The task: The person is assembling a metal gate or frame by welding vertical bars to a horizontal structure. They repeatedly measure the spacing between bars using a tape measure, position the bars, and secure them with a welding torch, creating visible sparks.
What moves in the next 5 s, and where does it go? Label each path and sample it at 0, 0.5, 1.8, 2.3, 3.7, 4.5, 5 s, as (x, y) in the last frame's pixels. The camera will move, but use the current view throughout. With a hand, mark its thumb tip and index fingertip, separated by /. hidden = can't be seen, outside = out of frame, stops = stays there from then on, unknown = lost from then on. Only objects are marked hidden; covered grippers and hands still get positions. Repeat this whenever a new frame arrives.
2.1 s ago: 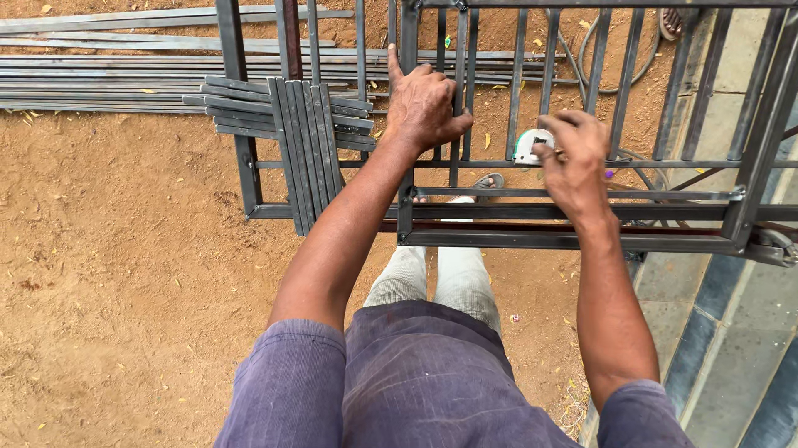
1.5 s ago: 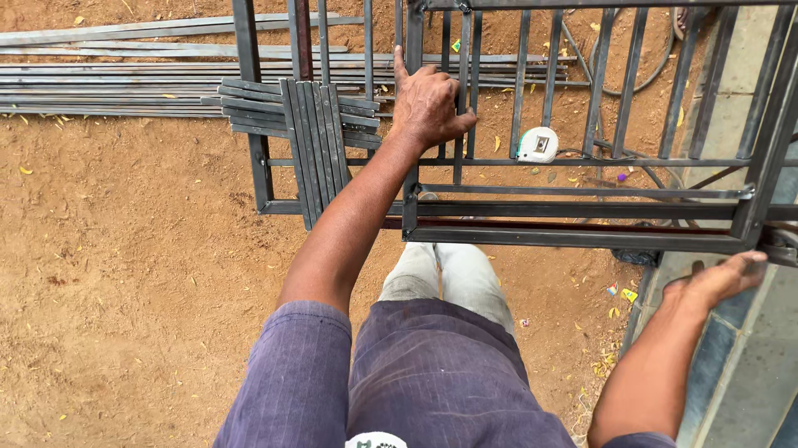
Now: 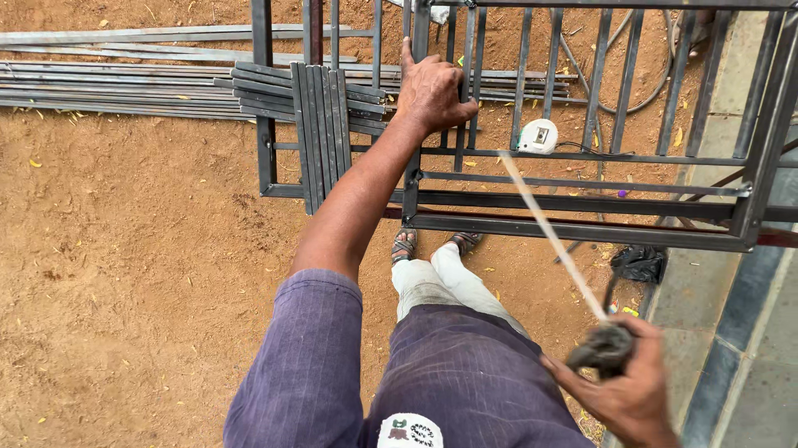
welding electrode holder with rod: (603, 348) (540, 337) (531, 336) (530, 338) (708, 350) (770, 304) (760, 268)
left hand: (472, 100)/(457, 93) (471, 100)/(451, 101) (472, 106)/(449, 102) (473, 107)/(454, 103) (479, 98)/(448, 100) (460, 70)/(445, 21) (469, 77)/(451, 34)
right hand: (553, 368)/(608, 324) (508, 351)/(558, 308) (500, 348)/(549, 308) (497, 352)/(544, 308) (661, 335)/(724, 345) (760, 287)/outside (754, 252)/(777, 273)

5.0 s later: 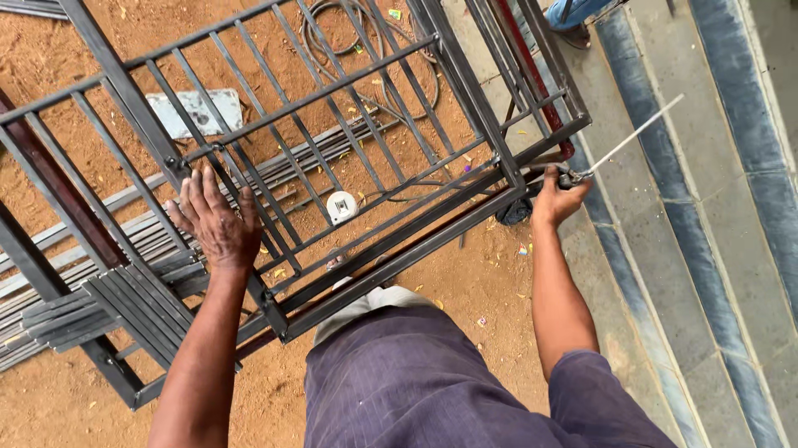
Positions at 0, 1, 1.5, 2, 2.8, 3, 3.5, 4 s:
white and green tape measure: (342, 207) (342, 207) (356, 186) (398, 189) (422, 203) (411, 207) (349, 340) hidden
short square steel bar: hidden hidden (154, 282) (278, 194) (290, 189) (291, 190) (294, 190) (291, 182)
left hand: (245, 191)/(204, 170) (185, 299)/(146, 311) (178, 307)/(176, 310) (280, 207)/(281, 199) (295, 191)/(291, 189) (296, 191)/(291, 188) (299, 192)/(295, 189) (296, 186)/(288, 183)
right hand: (551, 166)/(574, 171) (415, 182)/(421, 159) (357, 188)/(353, 160) (403, 179)/(403, 164) (427, 193)/(427, 183) (420, 192)/(412, 187) (413, 302)/(368, 316) (335, 221)/(369, 259)

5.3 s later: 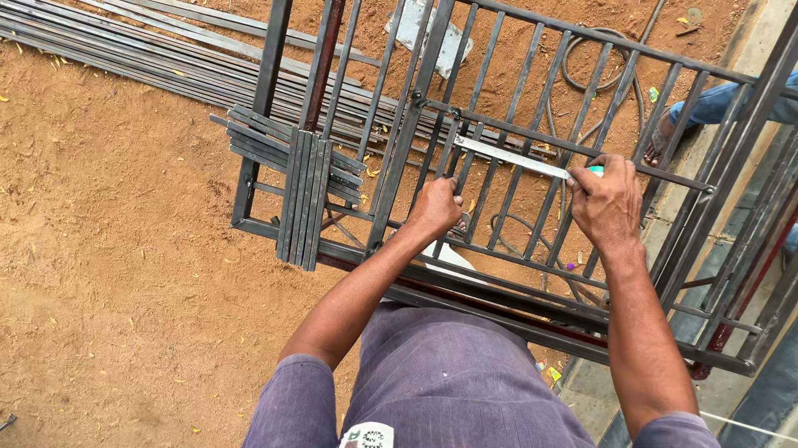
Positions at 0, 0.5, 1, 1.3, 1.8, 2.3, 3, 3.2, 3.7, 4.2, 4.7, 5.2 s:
white and green tape measure: (590, 175) (589, 175) (589, 175) (588, 173) (588, 173) (587, 172) (568, 188) (567, 187) (574, 192) stops
right hand: (570, 182)/(573, 176) (570, 181)/(572, 176) (567, 181)/(570, 173) (566, 178)/(569, 171) (567, 179)/(569, 172) (565, 178)/(568, 172) (566, 186)/(568, 176) (565, 186)/(565, 175) (520, 132)/(525, 106) (482, 125)/(480, 109) (487, 123)/(489, 105) (525, 149)/(538, 121)

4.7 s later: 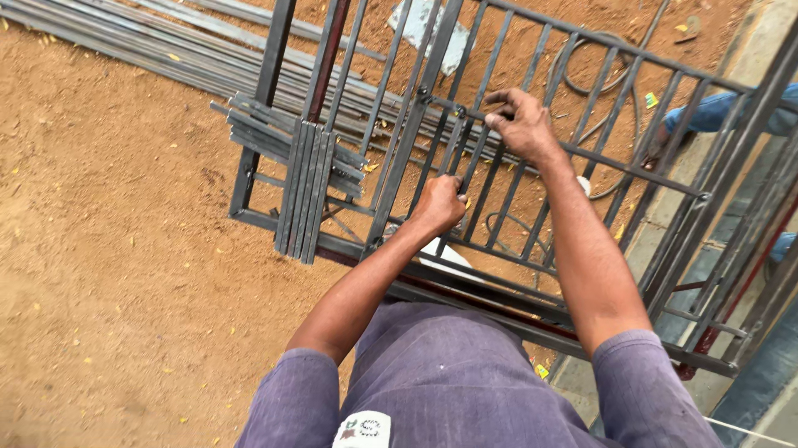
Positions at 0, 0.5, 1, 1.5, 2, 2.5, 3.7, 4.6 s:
welding electrode holder with rod: (652, 378) (652, 378) (639, 371) (642, 381) (654, 390) (704, 373) (533, 272) (531, 271)
short square steel bar: (461, 190) (458, 191) (448, 205) (462, 201) (460, 195) stops
left hand: (463, 197)/(462, 187) (458, 199)/(458, 183) (444, 202)/(442, 196) (460, 198)/(459, 196) (459, 200)/(459, 188) (457, 203)/(456, 193) (460, 199)/(457, 193) (460, 202)/(459, 202)
right hand: (489, 120)/(491, 102) (526, 147)/(540, 120) (617, 353)/(622, 365) (641, 370)/(623, 381) (661, 361)/(648, 366) (648, 363)/(709, 372) (494, 281)/(557, 238) (493, 282)/(553, 240)

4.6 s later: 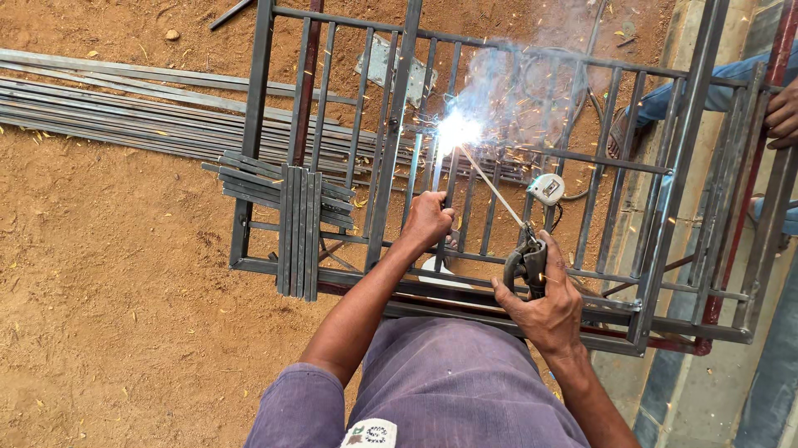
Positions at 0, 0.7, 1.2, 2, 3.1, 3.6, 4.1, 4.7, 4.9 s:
white and green tape measure: (546, 189) (546, 189) (546, 189) (546, 189) (546, 189) (539, 181) (548, 245) (521, 250) (561, 260)
welding electrode holder with rod: (527, 266) (660, 343) (658, 365) (630, 357) (644, 357) stops
left hand: (453, 211)/(452, 212) (455, 211)/(452, 205) (455, 209)/(453, 190) (446, 207)/(446, 198) (457, 221)/(445, 170) (430, 212)/(430, 166) (443, 206)/(436, 171) (465, 189)/(457, 185) (454, 181)/(442, 173)
right hand: (496, 283)/(546, 233) (621, 331)/(684, 341) (636, 346)/(679, 371) (625, 332)/(640, 361) (562, 257)/(617, 253) (533, 188)/(549, 165) (555, 231)/(549, 220) (508, 253)/(514, 235) (545, 257)/(549, 246)

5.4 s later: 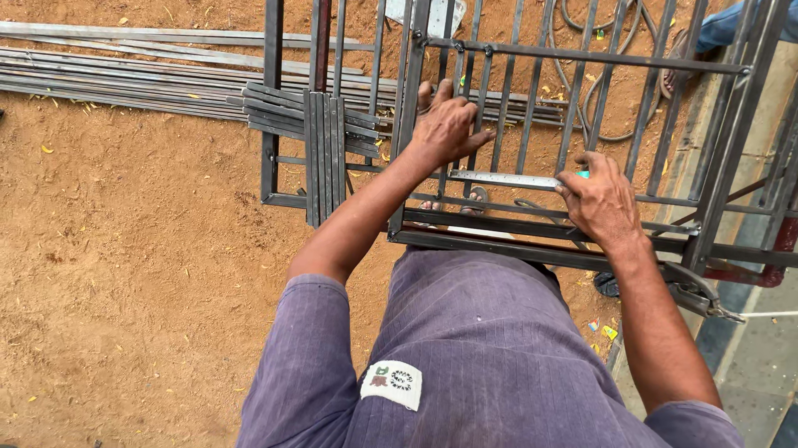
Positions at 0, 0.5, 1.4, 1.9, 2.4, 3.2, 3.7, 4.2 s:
white and green tape measure: (579, 182) (579, 182) (581, 175) (585, 168) (589, 162) (582, 163) (585, 160) (586, 158)
left hand: (491, 141)/(465, 126) (485, 134)/(460, 125) (467, 105)/(484, 99) (451, 56)/(437, 67) unknown
right hand: (558, 191)/(561, 180) (558, 190)/(558, 182) (567, 184)/(561, 181) (568, 181)/(564, 174) (571, 176)/(567, 171) (564, 175)/(563, 173) (565, 171)/(562, 154) (585, 156)/(581, 141)

